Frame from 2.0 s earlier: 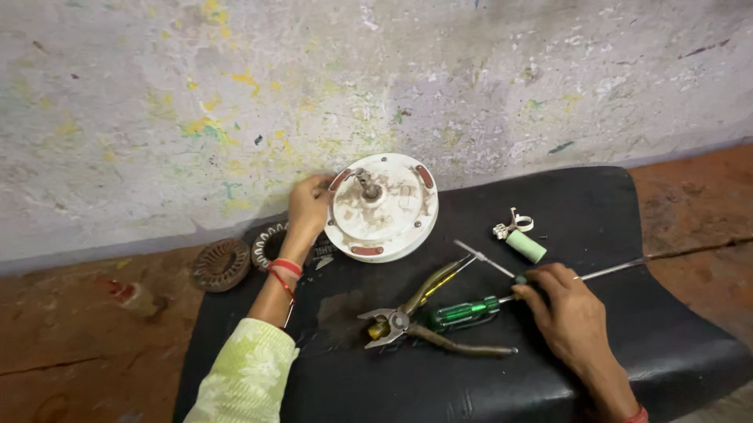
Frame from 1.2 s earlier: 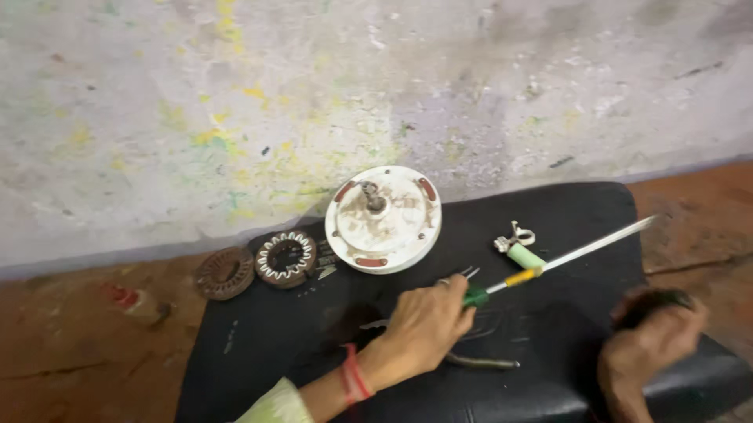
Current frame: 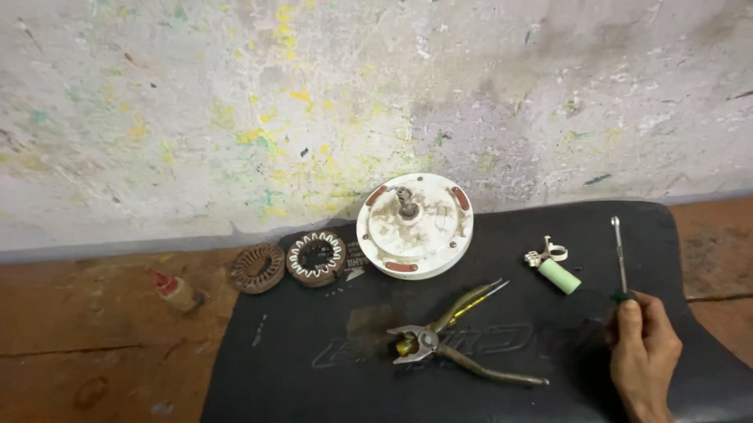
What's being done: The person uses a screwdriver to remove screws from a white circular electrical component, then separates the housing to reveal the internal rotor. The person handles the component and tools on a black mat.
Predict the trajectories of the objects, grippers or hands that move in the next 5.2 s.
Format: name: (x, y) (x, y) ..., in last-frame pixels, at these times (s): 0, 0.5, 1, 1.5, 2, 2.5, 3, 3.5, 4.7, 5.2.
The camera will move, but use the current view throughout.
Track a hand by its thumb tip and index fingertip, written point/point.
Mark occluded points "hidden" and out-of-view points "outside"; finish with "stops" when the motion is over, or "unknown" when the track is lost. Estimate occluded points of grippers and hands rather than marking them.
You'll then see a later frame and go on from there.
short green-handled screwdriver: (624, 294) (593, 294) (553, 302) (531, 295) (521, 294) (518, 295) (510, 299) stops
left hand: (205, 345)/(145, 346) (417, 210)/(366, 194) (411, 203)/(405, 200) (428, 227)/(397, 180) (434, 232)/(389, 205) (418, 243)/(394, 203) (432, 239)/(398, 204) (434, 242)/(399, 204) (434, 243)/(401, 207) (437, 242)/(392, 204)
right hand: (628, 300)/(617, 299) (589, 300)/(598, 292) (553, 315)/(568, 299) (530, 311)/(544, 289) (523, 310)/(535, 292) (520, 311)/(531, 289) (512, 317)/(522, 293) (514, 317)/(522, 296) (511, 318)/(519, 296) (519, 317)/(526, 296)

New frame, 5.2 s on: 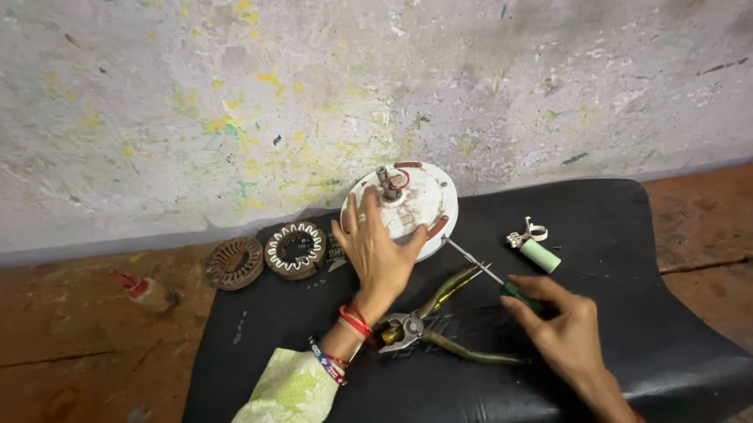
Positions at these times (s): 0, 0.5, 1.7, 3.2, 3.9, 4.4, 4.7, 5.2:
left hand: (423, 228)/(373, 189) (438, 225)/(377, 186) stops
right hand: (509, 301)/(515, 278) (519, 282)/(497, 272) (507, 294)/(508, 262) (511, 285)/(498, 277) (509, 296)/(500, 267) (512, 304)/(509, 266) (535, 283)/(516, 274) (514, 291)/(505, 259)

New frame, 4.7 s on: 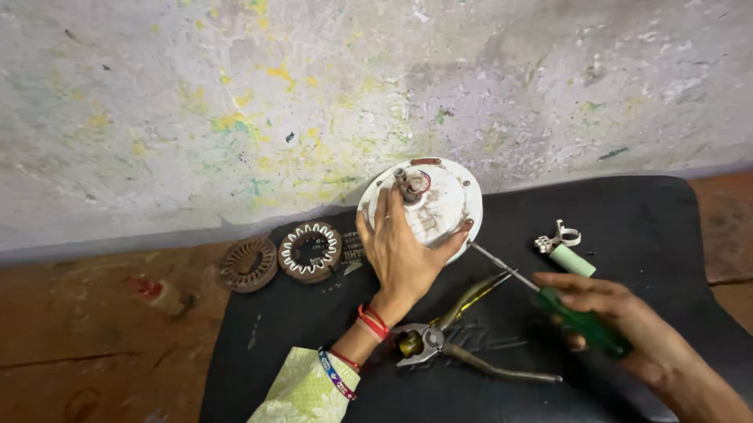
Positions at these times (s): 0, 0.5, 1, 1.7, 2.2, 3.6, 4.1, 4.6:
short green-handled screwdriver: (540, 293) (539, 289) (532, 298) (543, 286) (541, 287) (535, 293) (537, 290) (523, 286)
left hand: (466, 231)/(396, 182) (462, 231)/(396, 180) (494, 276)/(500, 269) (453, 247)/(459, 218) (453, 256)/(466, 228) stops
right hand: (564, 297)/(543, 285) (542, 306)/(533, 272) (539, 319)/(543, 273) (566, 312)/(574, 289) (561, 308)/(576, 287) (534, 305)/(555, 284) (533, 302)/(546, 280) (523, 290)/(527, 284)

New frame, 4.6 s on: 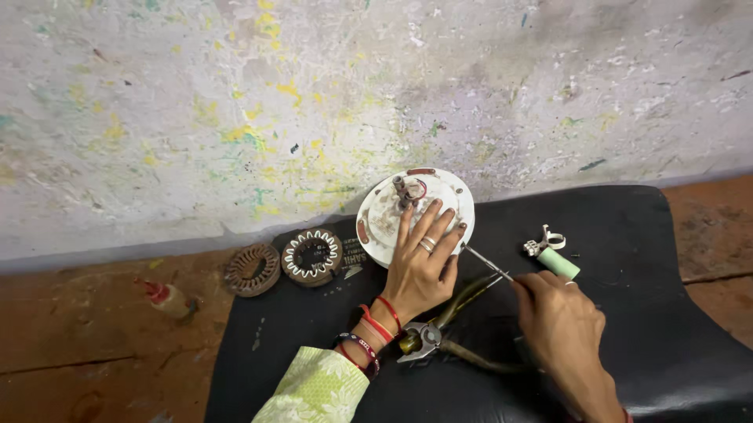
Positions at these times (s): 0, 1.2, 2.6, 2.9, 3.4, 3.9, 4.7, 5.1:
short green-handled screwdriver: (518, 283) (497, 278) (522, 302) (523, 302) (523, 301) (525, 300) (533, 293) (524, 297)
right hand: (518, 287)/(521, 282) (497, 283)/(506, 282) (534, 321)/(544, 303) (535, 320)/(545, 302) (535, 320)/(546, 302) (538, 319)/(547, 299) (540, 306)/(556, 290) (524, 308)/(547, 281)

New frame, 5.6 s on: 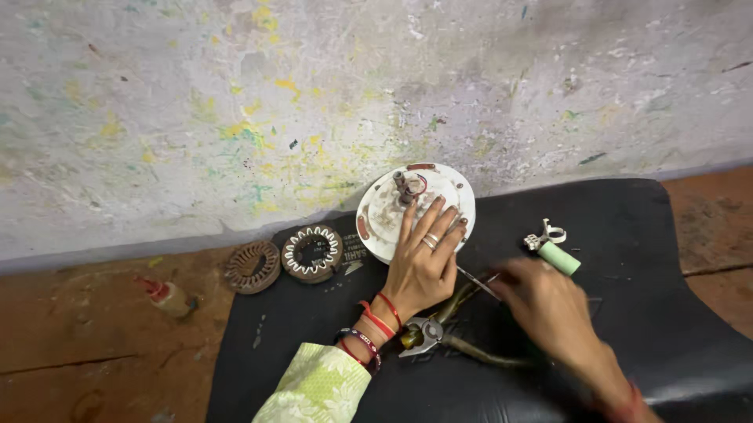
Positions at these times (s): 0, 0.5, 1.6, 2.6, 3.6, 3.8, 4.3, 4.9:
right hand: (495, 286)/(499, 277) (462, 247)/(474, 240) stops

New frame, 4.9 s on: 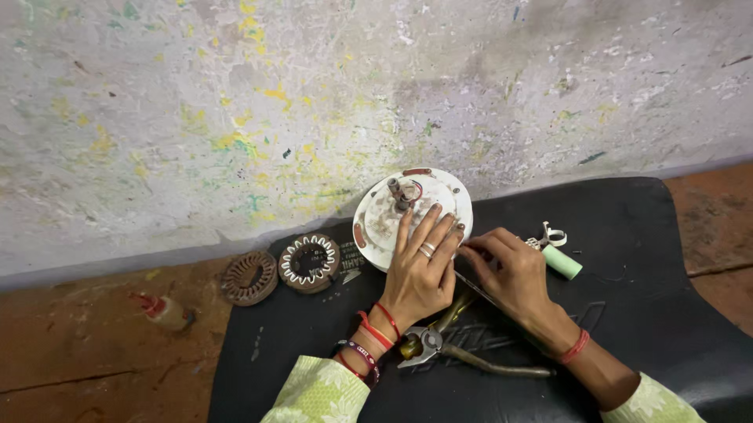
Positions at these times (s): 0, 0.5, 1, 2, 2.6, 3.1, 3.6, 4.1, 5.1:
short green-handled screwdriver: (494, 304) (494, 304) (494, 304) (494, 304) (494, 304) (494, 304) (494, 304) (494, 304) (520, 313)
left hand: (449, 258)/(458, 231) (448, 258)/(457, 232) (448, 258)/(457, 231) (448, 258)/(459, 231) (449, 258)/(459, 231) (449, 260)/(459, 233) (464, 265)/(453, 226) (454, 265)/(458, 233) (461, 270)/(447, 228)
right hand: (465, 252)/(468, 242) (465, 252)/(467, 242) (465, 252)/(468, 243) (467, 251)/(470, 242) (467, 253)/(470, 243) (486, 242)/(487, 231) (583, 246)/(594, 237) (600, 212)/(607, 205) (498, 324)/(512, 301)

